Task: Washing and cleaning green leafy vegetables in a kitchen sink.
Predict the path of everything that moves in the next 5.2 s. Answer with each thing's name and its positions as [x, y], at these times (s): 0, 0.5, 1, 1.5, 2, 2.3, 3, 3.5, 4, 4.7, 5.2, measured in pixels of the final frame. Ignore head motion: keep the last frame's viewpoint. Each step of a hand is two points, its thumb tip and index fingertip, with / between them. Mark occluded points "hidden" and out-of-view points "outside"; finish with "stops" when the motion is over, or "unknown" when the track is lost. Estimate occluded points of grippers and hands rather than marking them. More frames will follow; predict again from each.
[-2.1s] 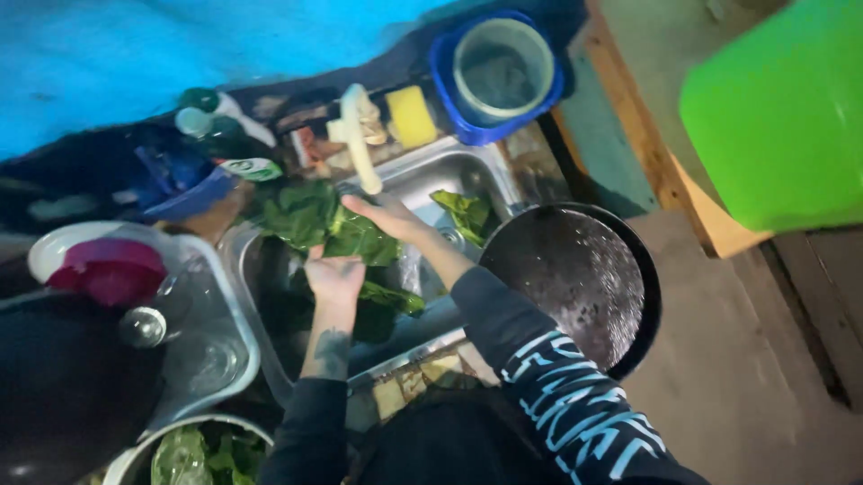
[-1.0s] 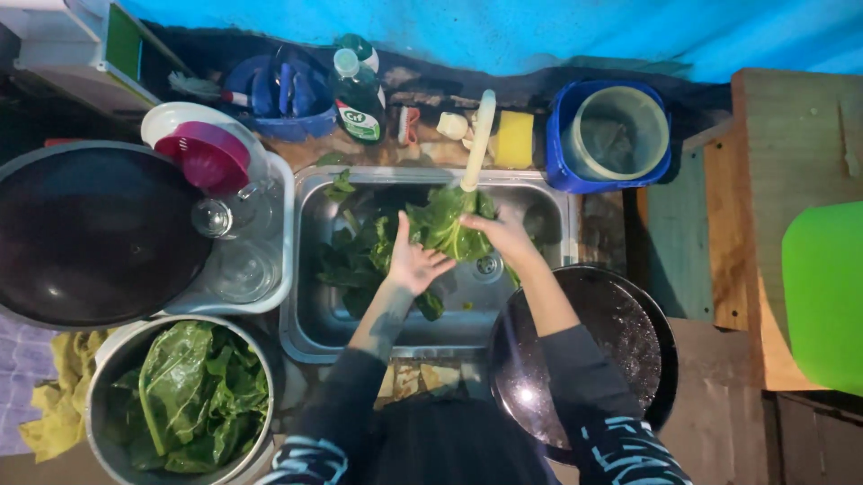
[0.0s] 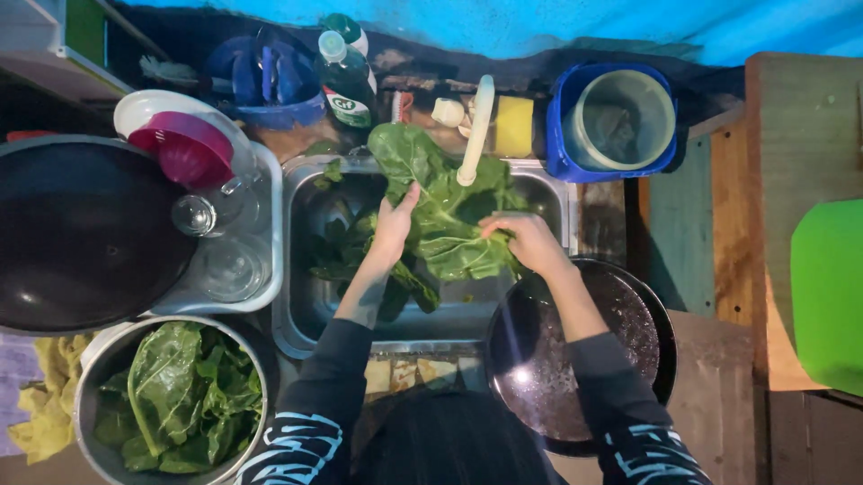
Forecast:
large green chard leaf: [442, 202] [438, 201] [363, 241] [183, 364] [140, 398] [168, 379] [192, 376] stops
narrow green chard leaf: hidden hidden hidden [401, 228] [410, 230] [430, 213] [428, 197] [444, 193] [448, 191] [424, 195] [459, 199]
left hand: [412, 186]/[414, 181] [440, 227]/[429, 196] [344, 273]/[337, 263] [158, 391]/[151, 373] [166, 383]/[87, 384] [225, 357]/[154, 344] [181, 370]/[73, 384] [434, 217]/[410, 184] [420, 181]/[430, 177] [471, 219]/[470, 195] [465, 177]/[454, 164]
right hand: [515, 241]/[487, 233] [457, 213]/[456, 197] [437, 213]/[440, 203] [403, 269]/[406, 255] [406, 225]/[413, 227] [420, 209]/[426, 201] [442, 184]/[429, 167] [452, 185]/[451, 176] [471, 173]/[469, 159] [462, 168]/[458, 172] [477, 159]/[471, 158]

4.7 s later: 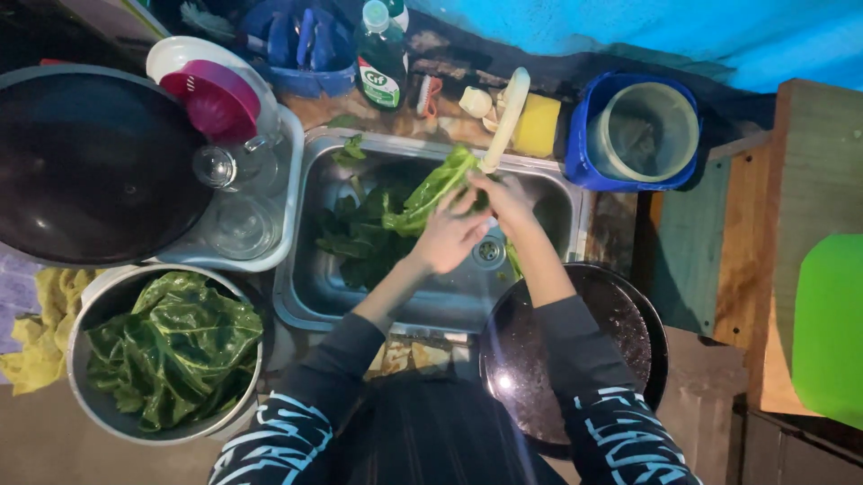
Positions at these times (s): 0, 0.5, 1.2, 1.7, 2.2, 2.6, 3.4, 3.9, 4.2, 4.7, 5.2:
narrow green chard leaf: [434, 193] [468, 202] [489, 187] [488, 180] [468, 192] [380, 217] [134, 332] [144, 327] [169, 334] stops
broad green chard leaf: hidden hidden hidden hidden hidden hidden [404, 219] [433, 213] [445, 208] [460, 203] [458, 210]
left hand: [479, 224]/[482, 200] [478, 181]/[468, 167] [468, 197]/[472, 196] [438, 208]/[438, 213] [428, 209]/[405, 192] [353, 230]/[347, 221] [200, 350]/[133, 319] [201, 347]/[118, 316] [193, 322]/[85, 307] [459, 216]/[434, 182] [422, 172]/[433, 169]
right hand: [477, 171]/[471, 175] [493, 165]/[487, 162] [530, 139]/[533, 133] [544, 131]/[539, 128] [507, 151]/[504, 144] [421, 179]/[408, 180] [431, 205]/[426, 196] [457, 185]/[465, 167] [465, 173]/[471, 164] [473, 178]/[478, 165] [484, 194]/[492, 180]

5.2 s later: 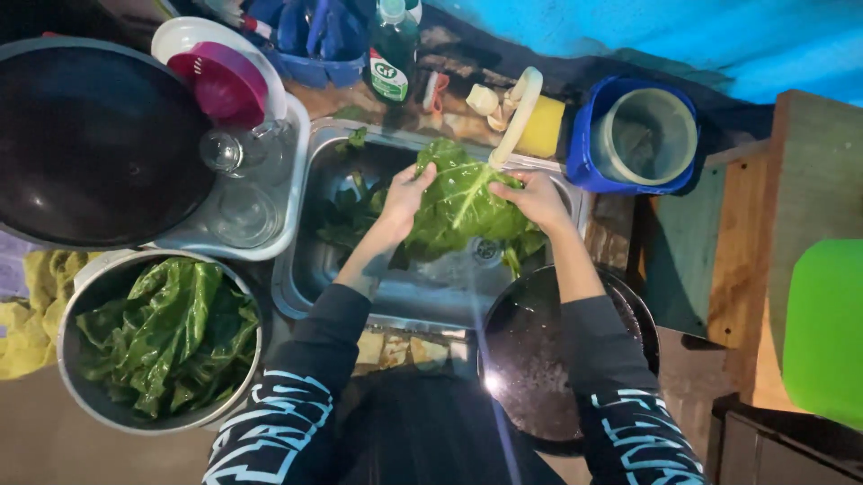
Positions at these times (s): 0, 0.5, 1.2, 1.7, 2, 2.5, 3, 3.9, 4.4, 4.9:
broad green chard leaf: [465, 205] [498, 208] [481, 195] [456, 186] [487, 193] [514, 180] [494, 183] [487, 182] [427, 208] [157, 302]
left hand: [433, 167]/[443, 165] [451, 169]/[461, 167] [433, 168]/[447, 164] [483, 215]/[486, 186] [478, 172]/[474, 156] [493, 185]/[490, 182] [442, 211]/[448, 211] [470, 187]/[458, 184] [388, 209]/[404, 177] [116, 356]/[100, 296]
right hand: [492, 191]/[499, 178] [536, 195]/[537, 178] [545, 169]/[536, 172] [493, 164]/[492, 155] [503, 163]/[504, 159] [543, 145]/[544, 140] [547, 141]/[548, 137] [495, 182]/[495, 165] [492, 209]/[484, 199] [462, 232]/[461, 209]

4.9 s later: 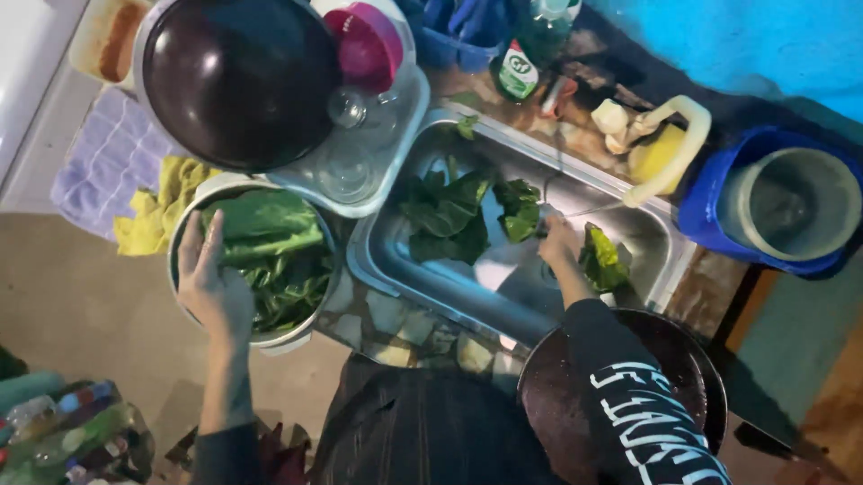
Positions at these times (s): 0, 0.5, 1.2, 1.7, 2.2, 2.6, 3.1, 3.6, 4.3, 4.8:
broad green chard leaf: [266, 232] [256, 240] [257, 236] [261, 237] [264, 240] [271, 241] [282, 259] stops
oval green chard leaf: [449, 205] [449, 205] [449, 205] [453, 205] [457, 206] [461, 206] [564, 213] [607, 213] [610, 214] [568, 218]
left hand: [224, 269]/[226, 213] [279, 262]/[262, 239] [306, 260]/[276, 221] [308, 262]/[277, 221] [301, 266]/[268, 224] [307, 268]/[283, 228] [344, 261]/[320, 220] [605, 219]/[595, 175] [592, 195]/[591, 198] [578, 184]/[589, 184]
right hand: [542, 242]/[548, 218] [534, 243]/[541, 229] [564, 202]/[559, 195] [344, 211]/[343, 201] [394, 201]/[389, 203] [451, 244]/[454, 229] [566, 233]/[576, 208] [613, 249]/[616, 221] [672, 204]/[664, 219] [595, 196]/[605, 178]

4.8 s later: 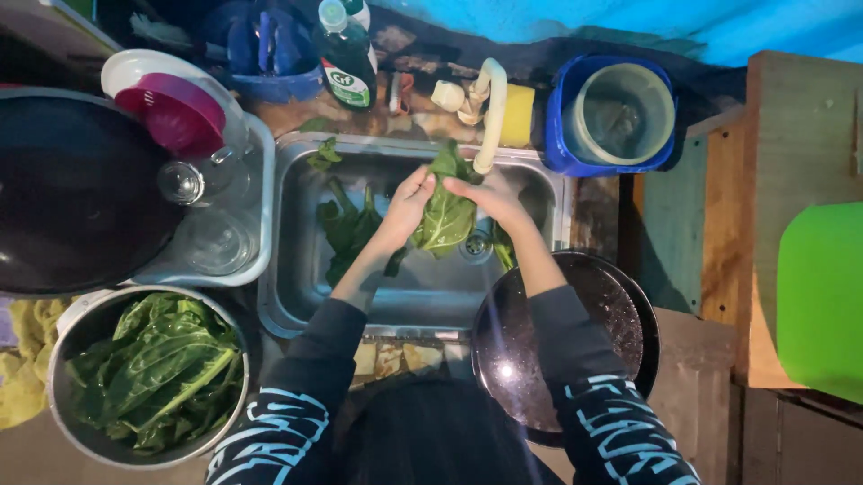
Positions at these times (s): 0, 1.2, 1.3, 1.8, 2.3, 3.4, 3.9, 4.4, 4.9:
oval green chard leaf: [446, 205] [483, 186] [479, 186] [464, 162] [396, 162] [436, 206] [422, 208] [439, 199] [495, 194]
left hand: [431, 174]/[443, 170] [483, 171]/[472, 180] [486, 180]/[467, 184] [470, 188]/[442, 187] [431, 179]/[433, 170] [416, 193]/[413, 182] [385, 205]/[392, 206] [409, 203]/[414, 198] [505, 186]/[500, 145]
right hand: [447, 181]/[453, 159] [498, 149]/[497, 135] [508, 151]/[504, 139] [490, 146]/[516, 104] [447, 173]/[456, 150] [450, 192]/[453, 175] [480, 164]/[479, 142] [460, 179]/[462, 170] [500, 155]/[504, 149]

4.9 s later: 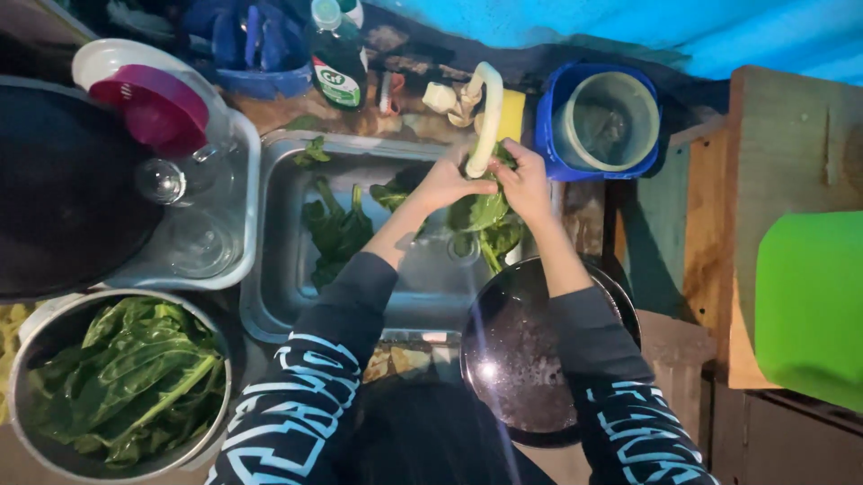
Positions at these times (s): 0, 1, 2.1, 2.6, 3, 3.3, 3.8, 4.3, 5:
oval green chard leaf: [483, 199] [469, 189] [263, 304] [46, 368] [78, 368] [89, 371] [66, 367] [104, 358] [104, 358]
green chard leaf with pale stem: hidden hidden hidden [275, 288] [275, 288] [328, 266] [376, 240] [456, 201] [477, 205]
left hand: [493, 191]/[488, 150] [440, 191]/[440, 183] [221, 321]/[199, 296] [40, 375]/outside [129, 367]/[72, 351] [135, 367]/[67, 354] [141, 358]/[102, 328] [156, 328]/[125, 310] [471, 196]/[467, 176]
right hand: [489, 161]/[493, 155] [500, 155]/[501, 149] [283, 322]/[279, 288] [156, 395]/[130, 344] [226, 318]/[220, 312] [348, 242]/[366, 226] [409, 228]/[388, 221] [477, 177]/[470, 176] [485, 173]/[485, 158]

